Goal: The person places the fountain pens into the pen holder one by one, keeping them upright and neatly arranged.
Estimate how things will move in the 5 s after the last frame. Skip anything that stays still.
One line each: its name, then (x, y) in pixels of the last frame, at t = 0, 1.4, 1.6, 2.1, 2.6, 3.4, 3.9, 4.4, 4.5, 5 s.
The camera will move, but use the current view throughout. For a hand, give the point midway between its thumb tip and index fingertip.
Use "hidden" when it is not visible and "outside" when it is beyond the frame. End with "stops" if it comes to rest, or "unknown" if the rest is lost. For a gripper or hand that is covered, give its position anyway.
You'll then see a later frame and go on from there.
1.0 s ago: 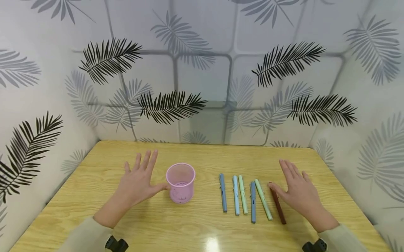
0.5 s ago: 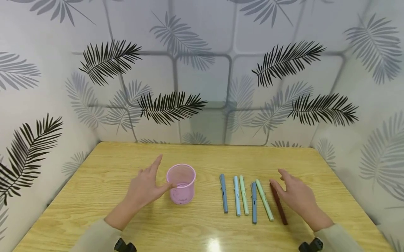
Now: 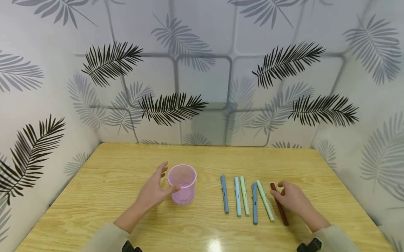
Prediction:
dark red fountain pen: (280, 204) (284, 203) (283, 200) (278, 188) (270, 180) (255, 168) (244, 164) (230, 159) (227, 157) (210, 156)
right hand: (270, 184) (273, 187) (272, 183) (269, 174) (262, 168) (252, 159) (242, 156) (230, 150) (227, 149) (211, 147)

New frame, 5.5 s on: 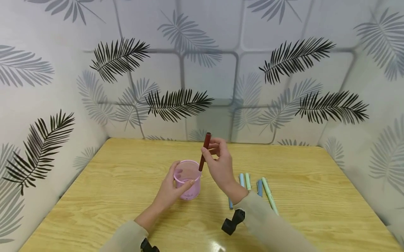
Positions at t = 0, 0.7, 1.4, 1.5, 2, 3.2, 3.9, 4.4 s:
dark red fountain pen: (205, 152) (198, 168) (182, 178) stops
right hand: (206, 144) (201, 157) (208, 163) (209, 163) (216, 164) (234, 168) (246, 170) (257, 170)

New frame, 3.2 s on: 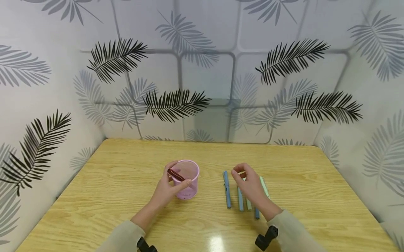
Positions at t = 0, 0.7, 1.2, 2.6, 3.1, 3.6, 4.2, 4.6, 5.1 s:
light green fountain pen: (265, 189) (265, 189) (265, 189) (266, 195) (266, 195) (267, 195) (266, 188) (264, 185) (261, 181)
right hand: (231, 167) (243, 169) (254, 169) (261, 183) (260, 183) (261, 182) (261, 173) (261, 171) (258, 169)

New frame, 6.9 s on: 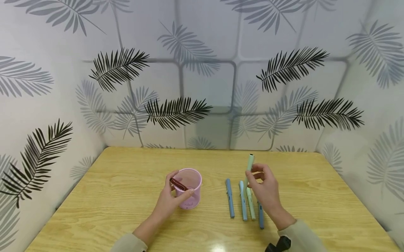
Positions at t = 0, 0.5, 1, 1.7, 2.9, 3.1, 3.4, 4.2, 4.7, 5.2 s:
light green fountain pen: (247, 176) (237, 170) (224, 165) (209, 159) (201, 172) (200, 175) (193, 181) stops
right hand: (246, 166) (236, 162) (224, 158) (210, 153) (204, 163) (203, 166) (203, 167) (211, 167) (218, 168) (226, 169)

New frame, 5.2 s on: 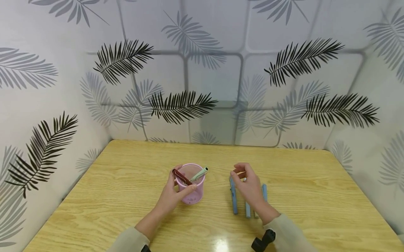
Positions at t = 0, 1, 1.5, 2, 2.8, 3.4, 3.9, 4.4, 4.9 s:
right hand: (231, 166) (250, 169) (257, 173) (260, 180) (260, 188) (261, 189) (263, 184) (263, 180) (259, 176)

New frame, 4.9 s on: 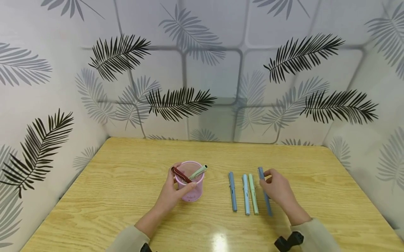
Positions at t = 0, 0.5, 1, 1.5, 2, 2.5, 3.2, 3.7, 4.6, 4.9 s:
slate blue fountain pen: (265, 191) (256, 187) (244, 181) (234, 174) (225, 168) (214, 162) (205, 168) (202, 173) (194, 184) (194, 184)
right hand: (258, 174) (250, 169) (241, 166) (232, 162) (226, 157) (217, 153) (209, 158) (209, 161) (211, 166) (213, 166)

